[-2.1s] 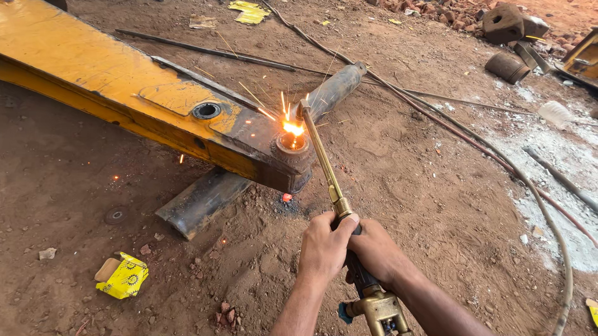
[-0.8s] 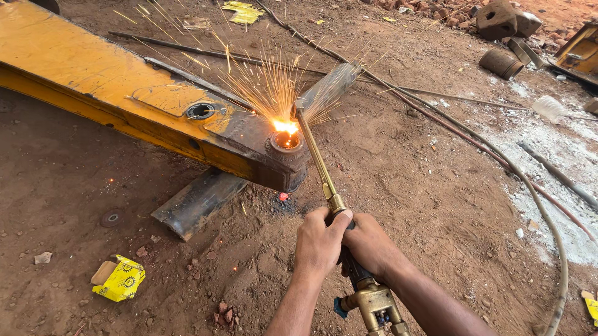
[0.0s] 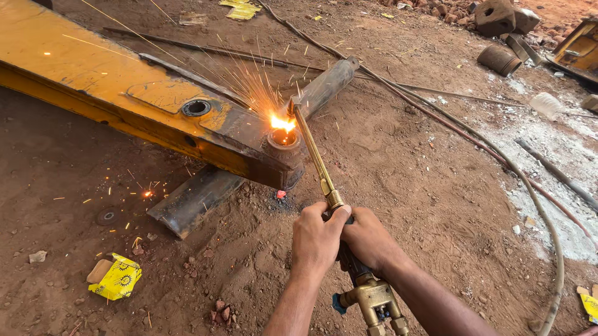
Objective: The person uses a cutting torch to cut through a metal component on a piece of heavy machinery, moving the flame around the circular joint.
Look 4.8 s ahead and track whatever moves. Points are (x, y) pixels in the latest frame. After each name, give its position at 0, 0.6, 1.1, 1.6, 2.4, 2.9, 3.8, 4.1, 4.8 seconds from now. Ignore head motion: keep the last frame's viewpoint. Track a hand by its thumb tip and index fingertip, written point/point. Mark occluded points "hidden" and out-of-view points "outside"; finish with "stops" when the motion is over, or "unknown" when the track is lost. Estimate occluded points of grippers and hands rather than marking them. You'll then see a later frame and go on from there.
left hand: (345, 207)/(340, 217) (346, 206)/(342, 209) (343, 207)/(341, 206) (343, 204)/(341, 207) (344, 205)/(341, 210) (343, 204)/(340, 211) (341, 203)/(338, 207) stops
right hand: (333, 226)/(333, 234) (333, 220)/(331, 227) (329, 222)/(326, 219) (330, 222)/(328, 223) (331, 223)/(330, 225) (332, 221)/(330, 222) stops

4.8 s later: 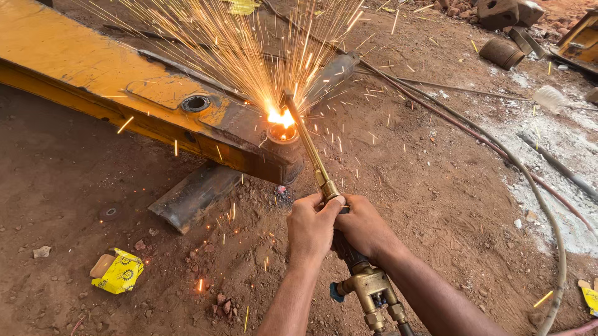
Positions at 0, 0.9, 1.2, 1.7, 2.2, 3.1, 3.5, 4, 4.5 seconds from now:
brass cutting torch: (332, 194) (331, 194) (331, 193) (424, 77) (558, 67) outside (554, 182) (488, 205) (416, 223)
left hand: (339, 199)/(337, 201) (340, 197)/(336, 199) (339, 198)/(335, 200) (317, 171)/(306, 171) (358, 285)/(348, 277) outside outside (367, 290)/(366, 282) (330, 287)/(332, 272)
right hand: (328, 216)/(325, 217) (329, 217)/(325, 218) (325, 216)/(324, 217) (401, 98)/(399, 101) (574, 1)/(551, 28) outside/(593, 117) (533, 190)/(533, 179) (473, 229)/(467, 214) (401, 255)/(410, 241)

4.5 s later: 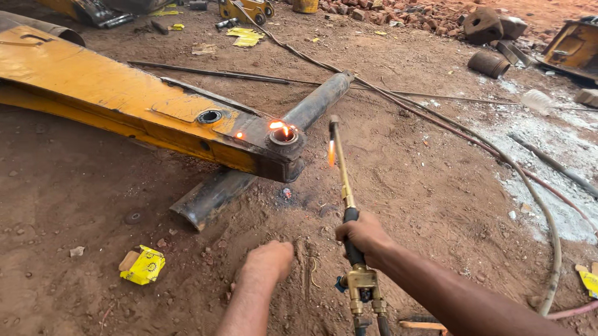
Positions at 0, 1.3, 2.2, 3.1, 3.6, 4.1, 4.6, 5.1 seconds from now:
brass cutting torch: (350, 209) (274, 209) (279, 208) (287, 203) stops
left hand: (278, 268)/(283, 257) (275, 224)/(263, 235) (282, 221)/(277, 227) (287, 206)/(287, 218) stops
right hand: (337, 237)/(347, 226) (263, 236)/(263, 227) (270, 229)/(274, 226) (283, 219)/(283, 233) stops

